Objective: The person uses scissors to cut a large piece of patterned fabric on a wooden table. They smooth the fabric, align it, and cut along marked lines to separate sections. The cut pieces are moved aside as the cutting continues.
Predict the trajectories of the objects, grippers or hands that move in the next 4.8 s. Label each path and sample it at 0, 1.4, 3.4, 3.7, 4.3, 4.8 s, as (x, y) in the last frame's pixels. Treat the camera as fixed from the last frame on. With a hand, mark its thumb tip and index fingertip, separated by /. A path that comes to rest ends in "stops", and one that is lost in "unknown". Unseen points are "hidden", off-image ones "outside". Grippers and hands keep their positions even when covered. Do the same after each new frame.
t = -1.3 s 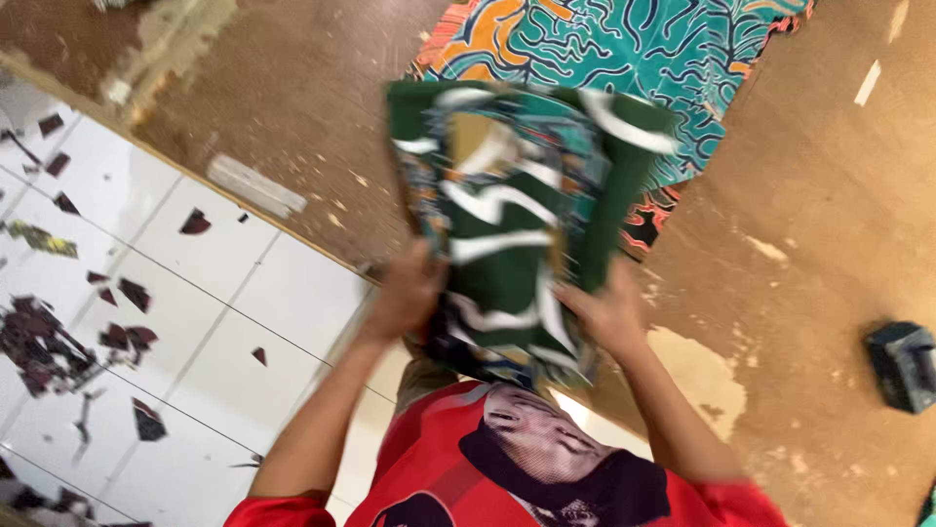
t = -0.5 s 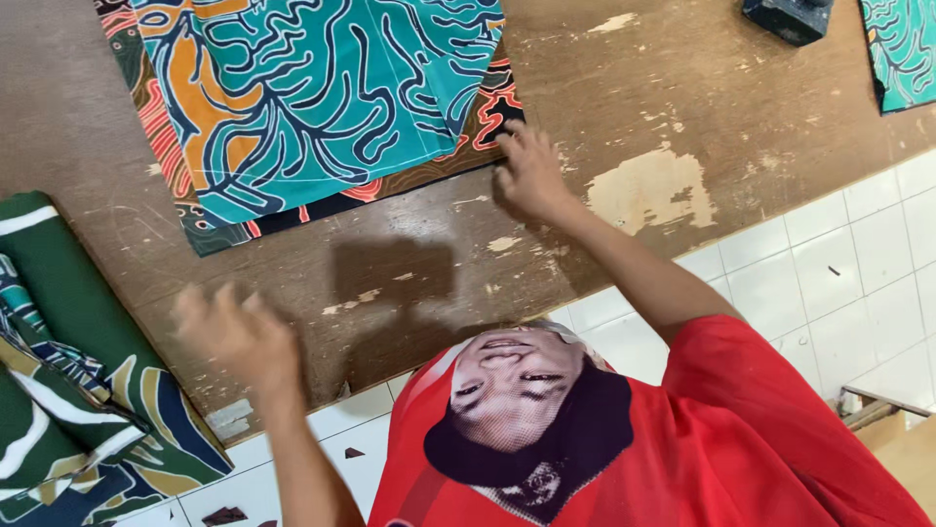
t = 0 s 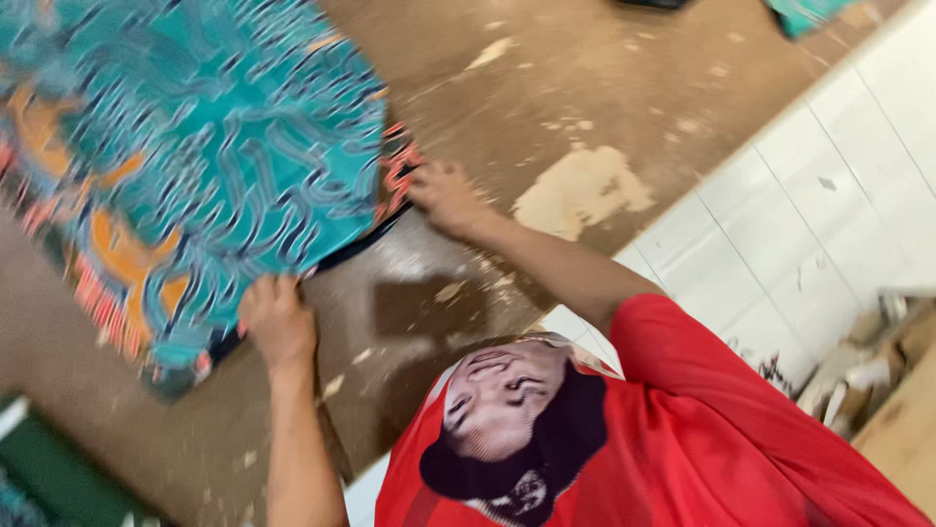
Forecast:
teal and orange patterned fabric: (197, 146) (342, 147) hidden outside outside outside
brown and coral patterned fabric: (392, 173) (278, 203) stops
blue block weight with handle: (651, 4) (619, 19) (557, 225) stops
left hand: (297, 289)/(294, 281) (416, 247)/(410, 251) unknown
right hand: (430, 207)/(404, 190) (637, 64)/outside unknown

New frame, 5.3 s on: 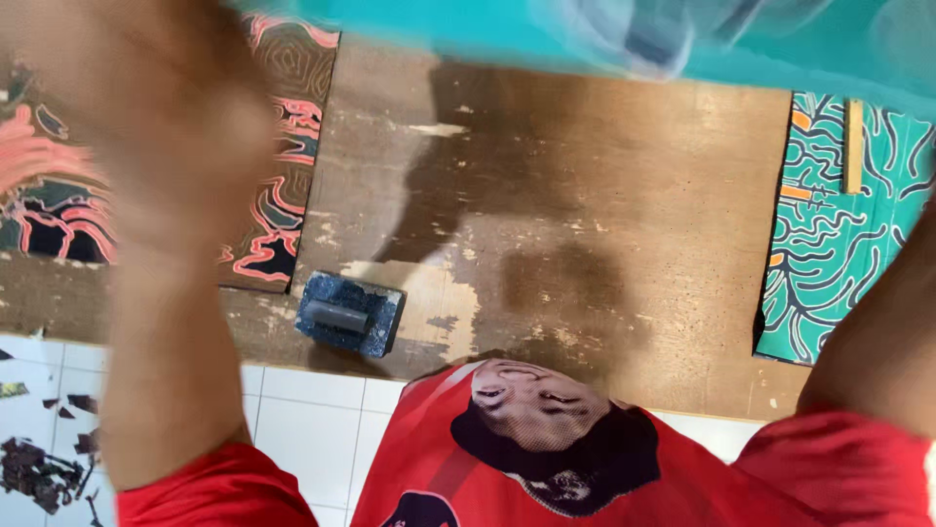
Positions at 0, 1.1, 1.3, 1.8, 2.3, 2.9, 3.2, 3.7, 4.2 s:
teal and orange patterned fabric: (629, 37) (551, 199) (555, 192) (576, 188) (566, 189) (447, 227) stops
blue block weight with handle: (350, 315) (350, 315) (350, 315) (350, 315) (350, 315) (319, 304) (321, 302) (337, 297) (331, 298)
left hand: (317, 89)/(335, 48) (442, 355)/(442, 346) (475, 342)/(460, 321) (509, 314)/(498, 282) (395, 411)/(394, 404) (270, 483)/(270, 473) (271, 476)/(272, 468) (50, 379)/(59, 385) outside
right hand: (912, 69)/(906, 10) (667, 359)/(664, 350) (676, 366)/(687, 349) (621, 349)/(651, 306) (465, 350)/(458, 311) (307, 331)/(311, 274) (308, 328)/(315, 273) (320, 320)/(323, 265) (310, 321)/(317, 266)

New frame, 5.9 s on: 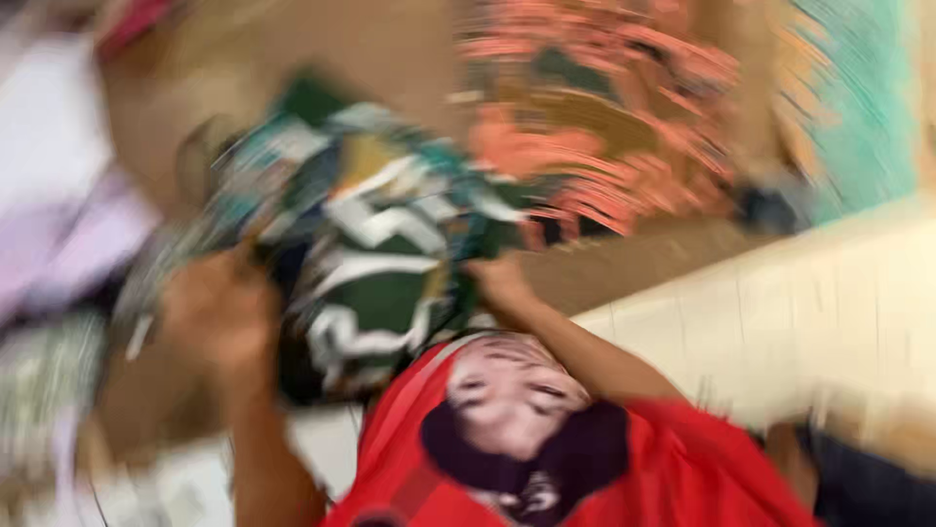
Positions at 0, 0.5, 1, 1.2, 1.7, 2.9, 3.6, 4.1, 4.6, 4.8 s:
folded green patterned fabric bundle: (373, 242) (400, 218) (336, 236) (364, 249) (562, 262) hidden hidden hidden hidden hidden
blue block weight with handle: (771, 205) (771, 205) (771, 205) (771, 205) (771, 205) (744, 178) (724, 179) stops
black tailor's scissors: hidden hidden hidden hidden (607, 333) (689, 406) (887, 329) outside (927, 112) (922, 113)
right hand: (464, 272)/(461, 276) (434, 277)/(460, 233) (369, 237)/(372, 198) (353, 232)/(364, 189) (636, 300)/(590, 314) (704, 411)/(687, 404) (891, 339)/(883, 335) outside (913, 143)/(930, 123) (907, 147)/(926, 124)

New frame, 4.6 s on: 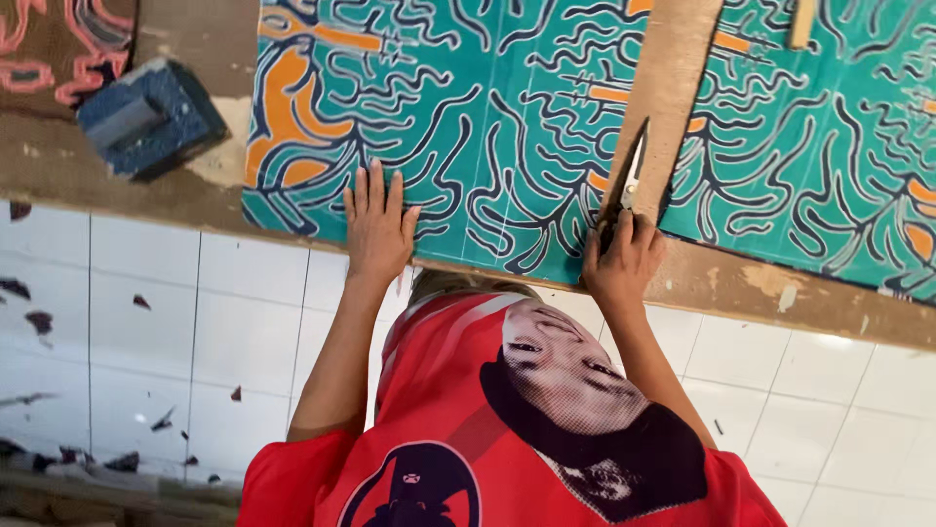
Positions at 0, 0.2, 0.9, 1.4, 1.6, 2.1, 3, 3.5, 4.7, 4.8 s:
black tailor's scissors: (626, 190) (626, 191) (627, 215) (631, 227) (630, 230) (610, 264) (550, 332) (553, 322) (515, 355) (514, 355)
left hand: (416, 208)/(396, 172) (376, 231)/(351, 213) (379, 220)/(375, 202) (388, 218)/(383, 199) (387, 218)/(383, 200) (418, 233)/(420, 221) (486, 272)/(493, 264) (479, 273)/(489, 262) (471, 269)/(478, 258) (471, 267)/(478, 258)
right hand: (593, 234)/(623, 210) (592, 238)/(625, 213) (613, 262)/(641, 242) (650, 251)/(650, 264) (641, 276)/(646, 260) (598, 295)/(594, 301) (531, 362)/(531, 367) (535, 355)/(538, 356) (504, 399)/(508, 400) (504, 401)/(508, 399)

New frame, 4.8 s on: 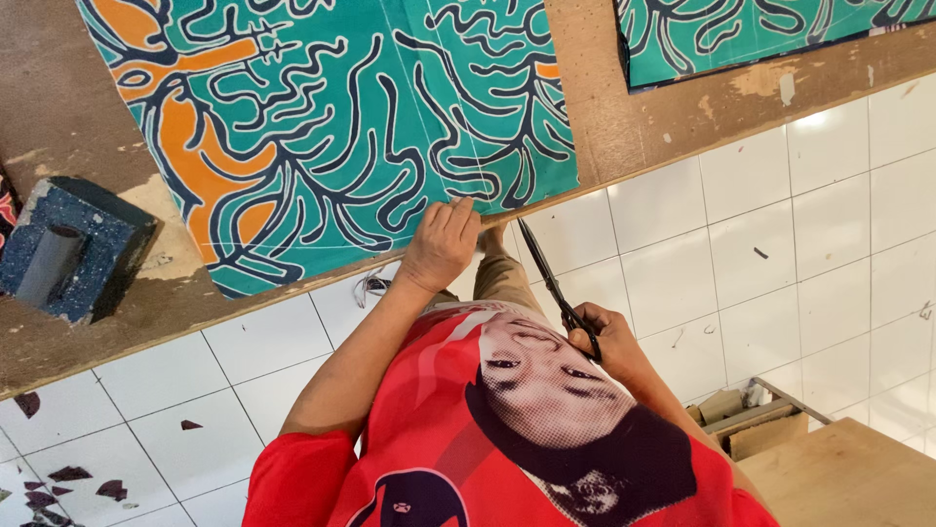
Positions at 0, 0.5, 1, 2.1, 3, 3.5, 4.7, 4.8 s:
black tailor's scissors: (554, 288) (553, 294) (562, 261) (557, 282) (527, 277) (524, 273) (533, 275) (532, 278)
right hand: (568, 335)/(569, 332) (566, 341)/(565, 336) (573, 313)/(566, 308) (573, 332)/(572, 328) (536, 313)/(541, 315) (532, 309)/(534, 313) (539, 310)/(544, 314) (539, 311)/(545, 315)

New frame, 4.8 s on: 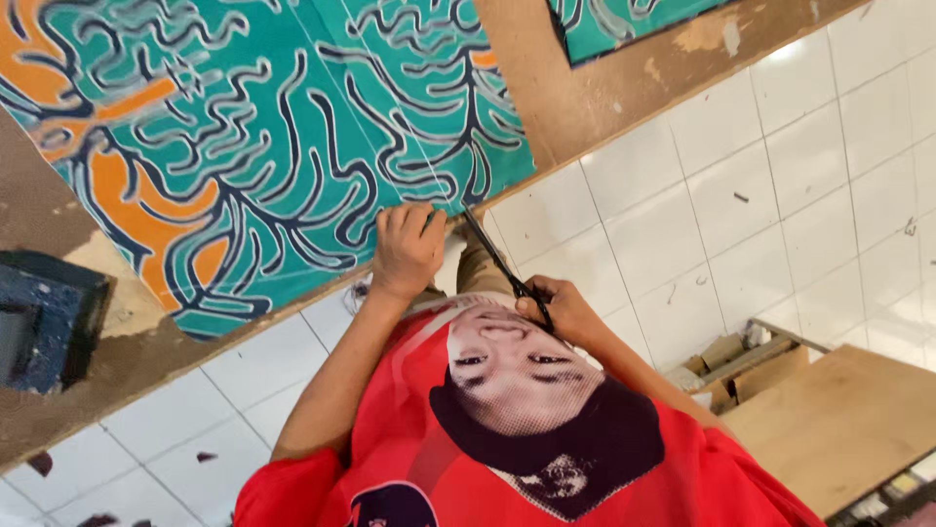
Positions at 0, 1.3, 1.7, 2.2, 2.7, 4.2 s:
black tailor's scissors: (506, 271) (479, 263) (473, 249) (470, 241) (456, 215) (411, 126)
right hand: (516, 304)/(525, 304) (486, 296)/(498, 300) (481, 285)/(494, 291) (475, 276)/(491, 285) (459, 244)/(477, 256) (423, 152)/(441, 174)

